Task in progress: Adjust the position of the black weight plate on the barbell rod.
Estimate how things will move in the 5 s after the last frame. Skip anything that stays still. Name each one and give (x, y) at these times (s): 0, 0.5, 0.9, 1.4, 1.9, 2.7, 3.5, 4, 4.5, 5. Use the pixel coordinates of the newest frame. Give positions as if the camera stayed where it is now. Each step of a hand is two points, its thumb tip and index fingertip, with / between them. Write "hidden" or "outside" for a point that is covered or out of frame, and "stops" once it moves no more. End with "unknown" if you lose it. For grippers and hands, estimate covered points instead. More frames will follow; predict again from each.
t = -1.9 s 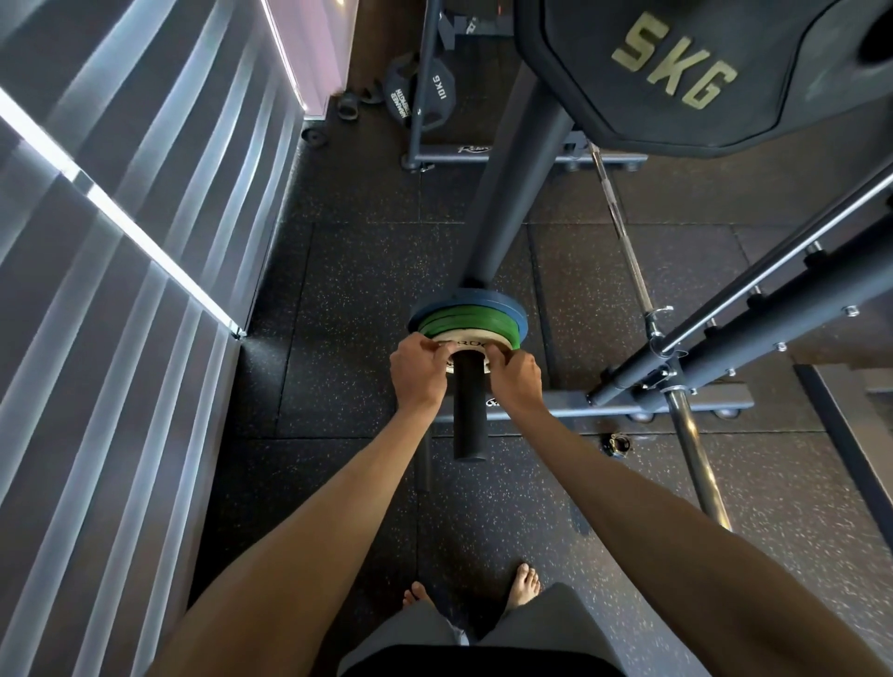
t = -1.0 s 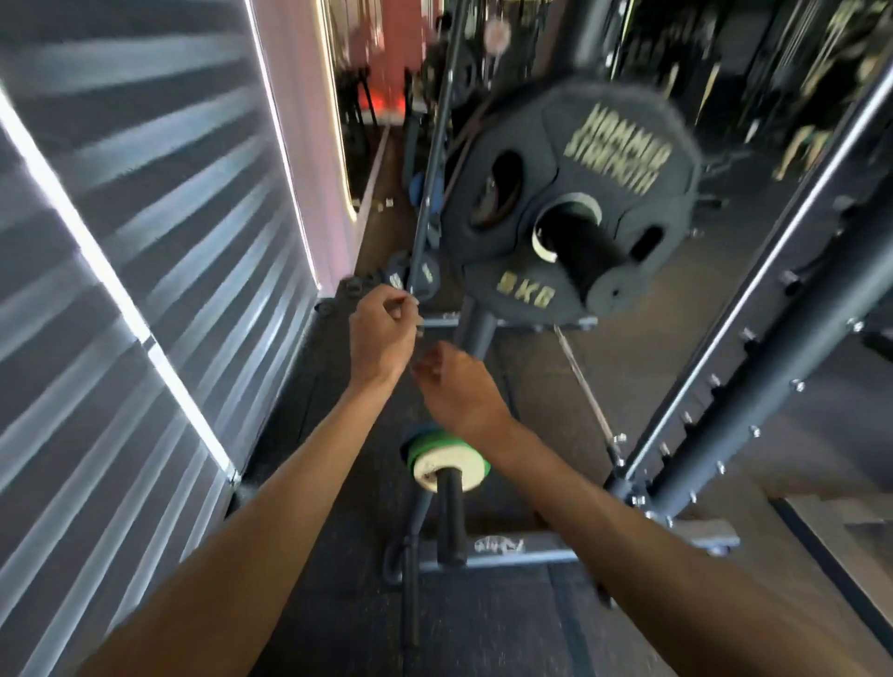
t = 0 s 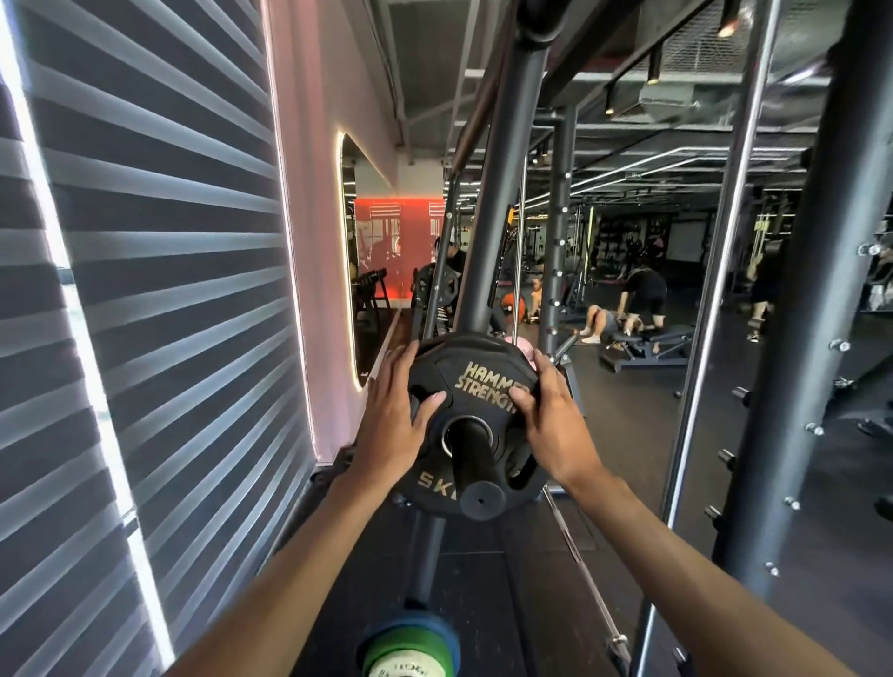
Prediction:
black 5 kg weight plate: (470, 424) (469, 424) (469, 424) (467, 421) (468, 421) (467, 419) (485, 403) hidden hidden hidden
left hand: (443, 389)/(414, 344) (457, 388)/(429, 334) (418, 370)/(413, 335) (392, 399)/(385, 374) (388, 403)/(392, 388) (392, 391)/(391, 387) outside outside (200, 594)/(196, 606) (270, 481)/(268, 488)
right hand: (513, 388)/(533, 351) (526, 400)/(543, 364) (523, 394)/(538, 360) (491, 373)/(504, 339) (538, 374)/(537, 367) (545, 374)/(536, 393) (317, 639)/(322, 652) outside (232, 583)/(241, 594) (290, 482)/(292, 488)

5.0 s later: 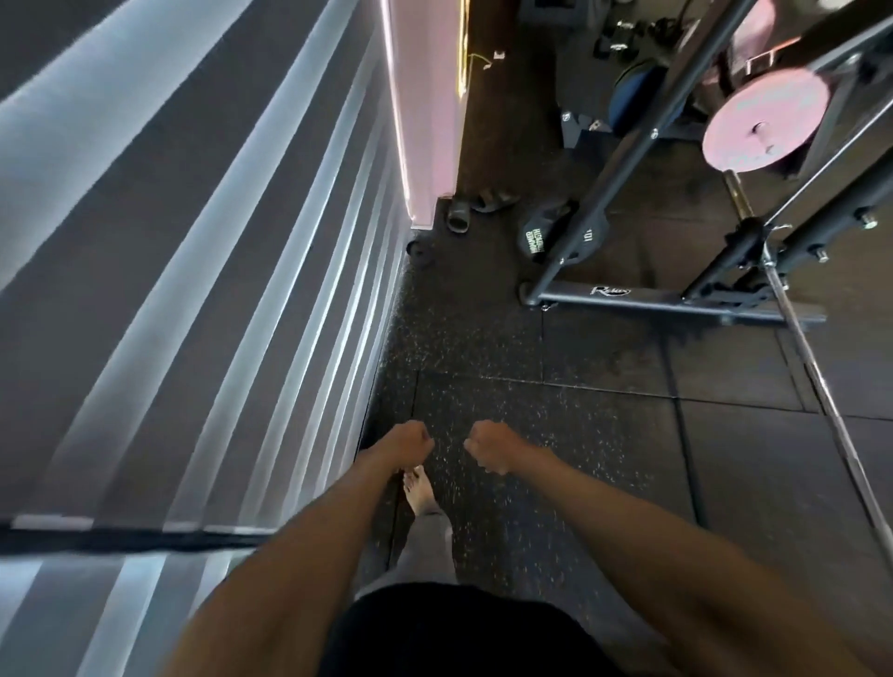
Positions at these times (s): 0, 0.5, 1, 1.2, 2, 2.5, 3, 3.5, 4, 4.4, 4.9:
small white weight plate: hidden hidden (638, 77) (638, 77) (638, 77) (638, 77) (638, 77) (645, 73) (646, 82) (657, 57) (674, 3)
green weight plate: hidden hidden (641, 79) (641, 79) (641, 79) (641, 79) (641, 79) (647, 77) (649, 83) (656, 68) (656, 68)
green weight plate: hidden hidden (643, 85) (643, 85) (643, 85) (643, 85) (643, 85) (647, 81) (650, 86) (658, 68) (658, 68)
left hand: (432, 439)/(427, 444) (442, 235)/(437, 244) (473, 123)/(468, 128) (493, 97)/(488, 97) (599, 33)/(594, 39) (648, 60)/(643, 63) (650, 67)/(644, 66) (656, 72)/(652, 63) (655, 77)/(653, 68) (690, 48)/(685, 46) outside
right hand: (470, 440)/(475, 450) (471, 239)/(476, 251) (496, 128)/(498, 131) (513, 103)/(516, 114) (593, 44)/(588, 56) (630, 58)/(623, 69) (616, 68)/(608, 76) (636, 63)/(632, 73) (640, 74)/(632, 92) (654, 44)/(641, 66) outside

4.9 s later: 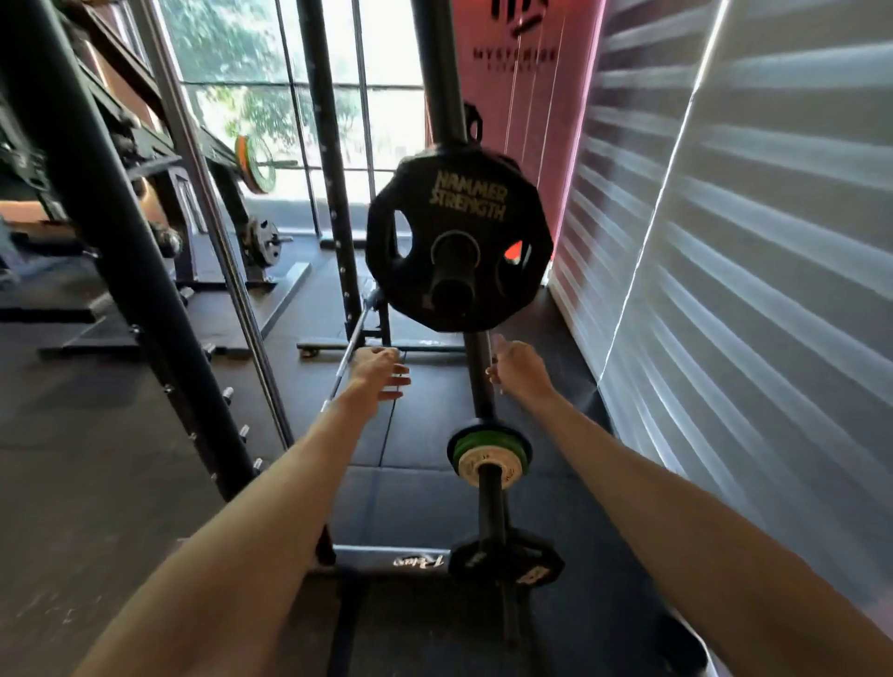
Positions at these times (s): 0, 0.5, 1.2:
left hand: (394, 348)/(401, 351) (395, 233)/(380, 213) (392, 253)/(375, 245)
right hand: (500, 336)/(494, 361) (528, 255)/(538, 232) (517, 238)/(532, 190)

